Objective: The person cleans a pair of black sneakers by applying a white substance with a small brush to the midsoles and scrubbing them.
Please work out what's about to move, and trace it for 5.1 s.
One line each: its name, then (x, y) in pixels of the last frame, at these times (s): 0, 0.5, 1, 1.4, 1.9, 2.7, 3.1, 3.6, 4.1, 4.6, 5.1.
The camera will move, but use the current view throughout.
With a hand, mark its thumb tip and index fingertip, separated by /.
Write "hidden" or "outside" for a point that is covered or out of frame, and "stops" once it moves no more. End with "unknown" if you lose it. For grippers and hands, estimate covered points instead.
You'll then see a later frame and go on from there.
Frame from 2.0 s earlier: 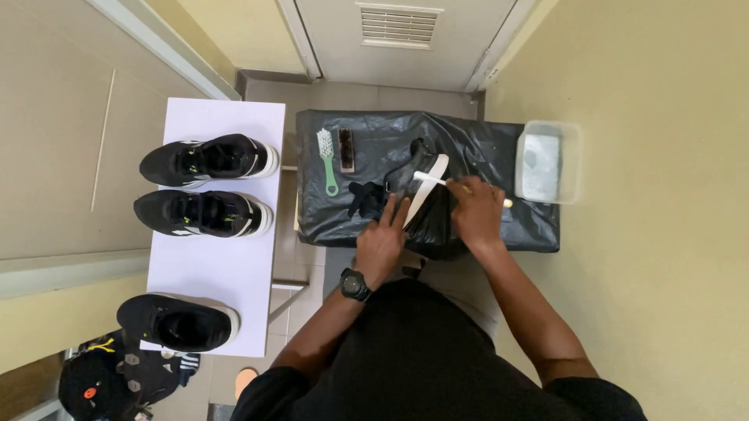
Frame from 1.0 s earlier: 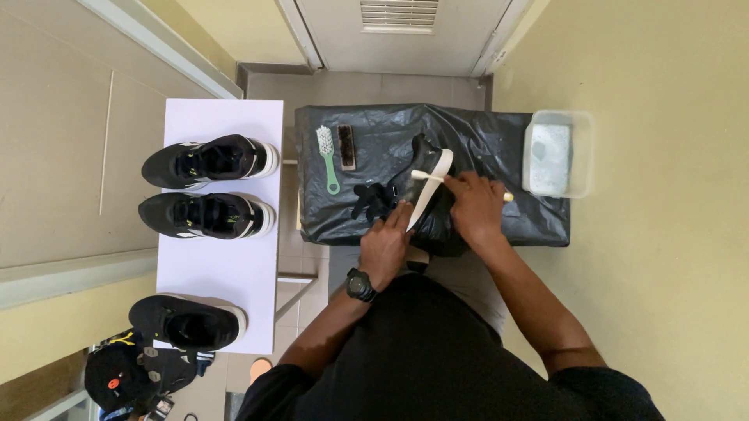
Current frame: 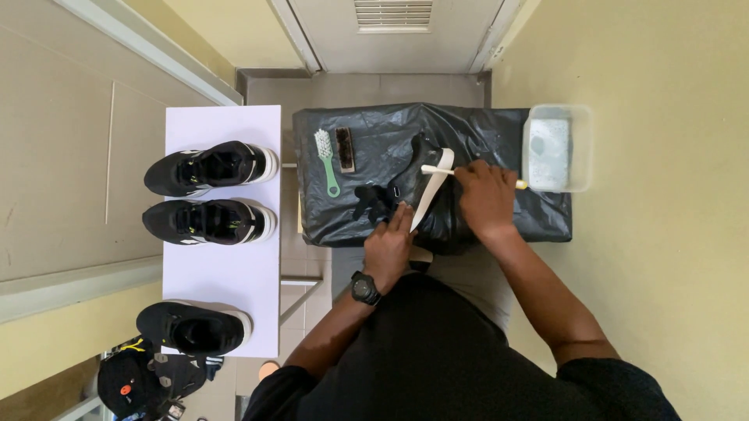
black sneaker with white sole: (415, 189) (414, 189) (416, 189) (416, 188) (414, 195) (433, 164) (436, 163) (451, 164) (448, 163) (445, 161) (443, 158)
white and yellow toothbrush: (467, 175) (476, 169) (480, 172) (482, 174) (569, 169) (557, 197) (549, 200) (471, 208) (481, 190) (473, 203) (474, 186)
left hand: (413, 234)/(409, 207) (415, 231)/(412, 206) (416, 237)/(424, 199) (444, 241)/(415, 200) (438, 145)/(416, 122) (410, 162)/(401, 141) (410, 162)/(406, 162) (429, 175)/(424, 152) (433, 177)/(424, 150) (424, 175)/(416, 153) (425, 174)/(416, 152)
right hand: (468, 183)/(456, 177) (479, 178)/(466, 167) (479, 180)/(470, 174) (482, 184)/(471, 175) (571, 197)/(567, 177) (559, 215)/(560, 195) (551, 216)/(552, 198) (479, 221)/(472, 207) (494, 205)/(481, 194) (478, 211)/(471, 202) (485, 200)/(474, 186)

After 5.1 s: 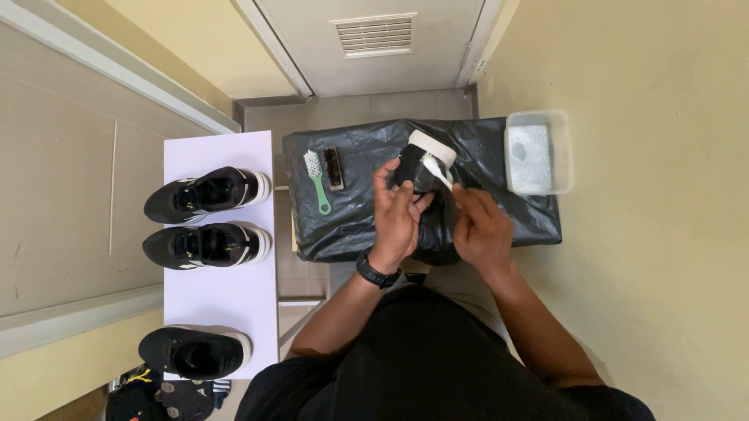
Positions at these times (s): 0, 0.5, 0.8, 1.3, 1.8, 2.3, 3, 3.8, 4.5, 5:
white and yellow toothbrush: (453, 189) (453, 203) (464, 177) (451, 211) (445, 189) (439, 213) (449, 190) (460, 178) (451, 207) (449, 188)
left hand: (407, 182)/(398, 162) (402, 183)/(395, 166) (402, 180)/(396, 172) (389, 178)/(382, 174) (401, 181)/(394, 179) (399, 178)/(394, 176) (407, 181)/(397, 176) (407, 186)/(399, 178) (403, 186)/(394, 174) (404, 184)/(392, 172)
right hand: (465, 202)/(453, 189) (458, 213)/(451, 205) (472, 188)/(461, 177) (456, 217)/(449, 208) (448, 194)/(445, 183) (443, 221)/(437, 209) (455, 200)/(445, 189) (471, 191)/(458, 176) (454, 211)/(448, 202) (454, 198)/(447, 189)

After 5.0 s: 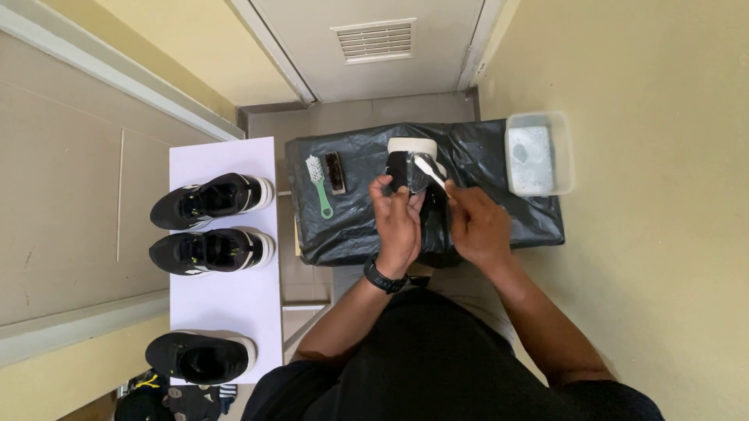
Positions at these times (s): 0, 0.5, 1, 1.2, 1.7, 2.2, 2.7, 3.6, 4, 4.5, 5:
black sneaker with white sole: (412, 170) (417, 168) (409, 169) (409, 170) (412, 170) (413, 171) (410, 171) (414, 168) (417, 169) (412, 183) (420, 186)
white and yellow toothbrush: (448, 191) (444, 216) (457, 206) (453, 209) (437, 213) (452, 208) (439, 194) (455, 198) (465, 194) (534, 167) (533, 163)
left hand: (403, 187)/(391, 176) (404, 184)/(389, 172) (395, 185)/(386, 175) (393, 186)/(384, 174) (397, 187)/(386, 176) (399, 190)/(389, 178) (405, 192)/(394, 180) (404, 185)/(396, 173) (397, 178)/(382, 164) (393, 175)/(372, 142) (396, 165)/(403, 161)
right hand: (453, 200)/(446, 191) (445, 221)/(441, 208) (460, 211)/(455, 203) (456, 218)/(450, 209) (437, 220)/(432, 210) (453, 217)/(450, 209) (442, 202)/(436, 189) (457, 204)/(452, 194) (468, 201)/(463, 186) (540, 182)/(543, 173) (541, 175)/(538, 171)

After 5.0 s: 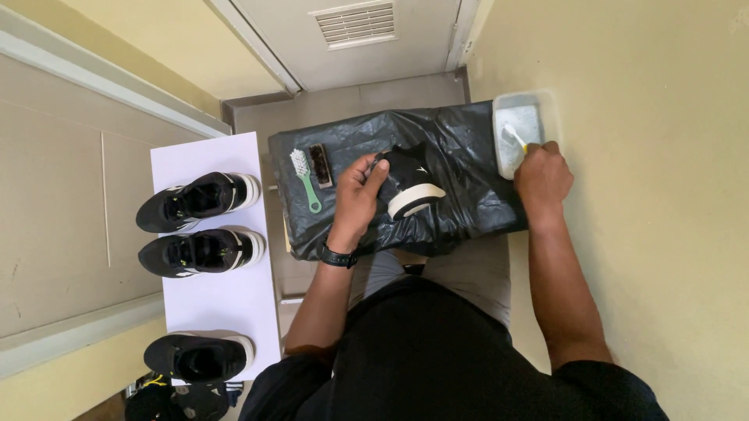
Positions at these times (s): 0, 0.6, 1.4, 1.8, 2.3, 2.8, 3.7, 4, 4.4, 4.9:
black sneaker with white sole: (408, 181) (410, 189) (401, 209) (401, 207) (402, 208) (406, 206) (402, 208) (394, 205) (388, 171) (399, 165)
white and yellow toothbrush: (525, 149) (528, 186) (451, 194) (446, 208) (448, 199) (440, 197) (431, 214) (437, 215) (516, 165) (527, 153)
left hand: (383, 161)/(390, 156) (379, 157)/(400, 156) (393, 160)/(402, 192) (384, 163)/(401, 184) (384, 162)/(391, 198) (383, 164)/(399, 195) (370, 172)/(392, 181) (378, 200)/(375, 181) (381, 193)/(384, 183) (401, 210)/(399, 200)
right hand: (534, 161)/(531, 156) (531, 199)/(534, 181) (457, 193)/(445, 194) (457, 210)/(444, 212) (458, 199)/(447, 202) (449, 201)/(441, 201) (432, 219)/(429, 218) (444, 222)/(441, 218) (520, 183)/(521, 164) (535, 166)/(528, 157)

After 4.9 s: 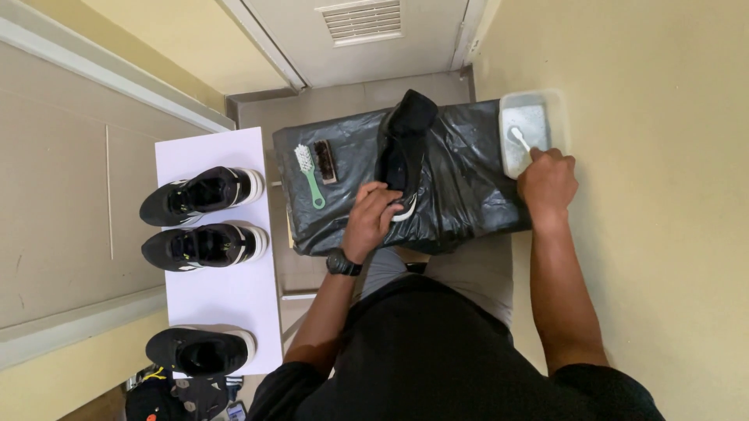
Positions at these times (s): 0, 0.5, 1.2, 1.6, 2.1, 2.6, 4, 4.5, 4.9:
white and yellow toothbrush: (531, 152) (535, 187) (420, 230) (418, 211) (420, 220) (425, 197) (435, 178) (419, 198) (422, 191)
left hand: (404, 206)/(402, 196) (405, 220)/(397, 209) (392, 212)/(395, 198) (382, 216)/(384, 191) (390, 214)/(390, 166) (394, 209)/(391, 167) (400, 161)/(404, 158) (402, 153)/(396, 138) (406, 152)/(397, 146)
right hand: (540, 164)/(532, 156) (539, 203)/(540, 186) (423, 235)/(416, 231) (419, 216)/(418, 211) (421, 223)/(420, 220) (429, 205)/(427, 199) (436, 181)/(440, 183) (421, 200)/(418, 202) (411, 187)/(417, 181)

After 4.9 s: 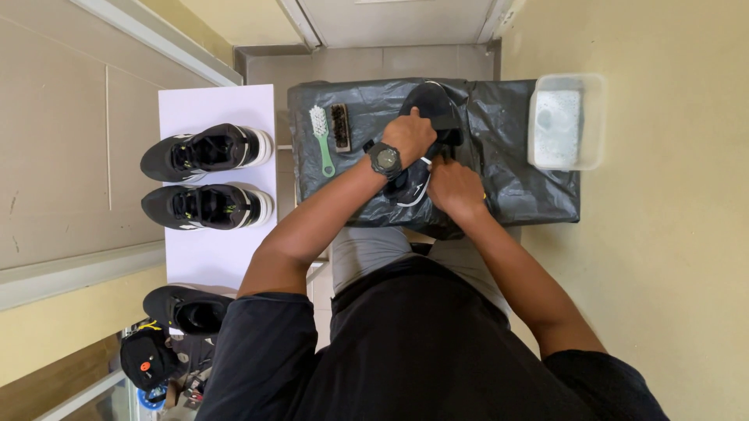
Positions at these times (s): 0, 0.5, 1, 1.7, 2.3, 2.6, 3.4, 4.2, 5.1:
white and yellow toothbrush: (444, 175) (440, 185) (440, 166) (444, 199) (455, 173) (445, 208) (444, 212) (451, 165) (441, 177)
left hand: (428, 130)/(419, 122) (427, 126)/(419, 129) (429, 123)/(417, 136) (426, 127)/(416, 137) (424, 127)/(418, 127) (424, 127)/(417, 126) (419, 165)/(417, 129) (406, 162)/(430, 123) (403, 165)/(428, 127)
right hand: (433, 171)/(439, 164) (442, 185)/(441, 182) (437, 172)/(435, 167) (448, 203)/(446, 205) (459, 181)/(456, 181) (451, 209)/(447, 213) (447, 215)/(447, 221) (453, 166)/(449, 166) (442, 176)/(438, 176)

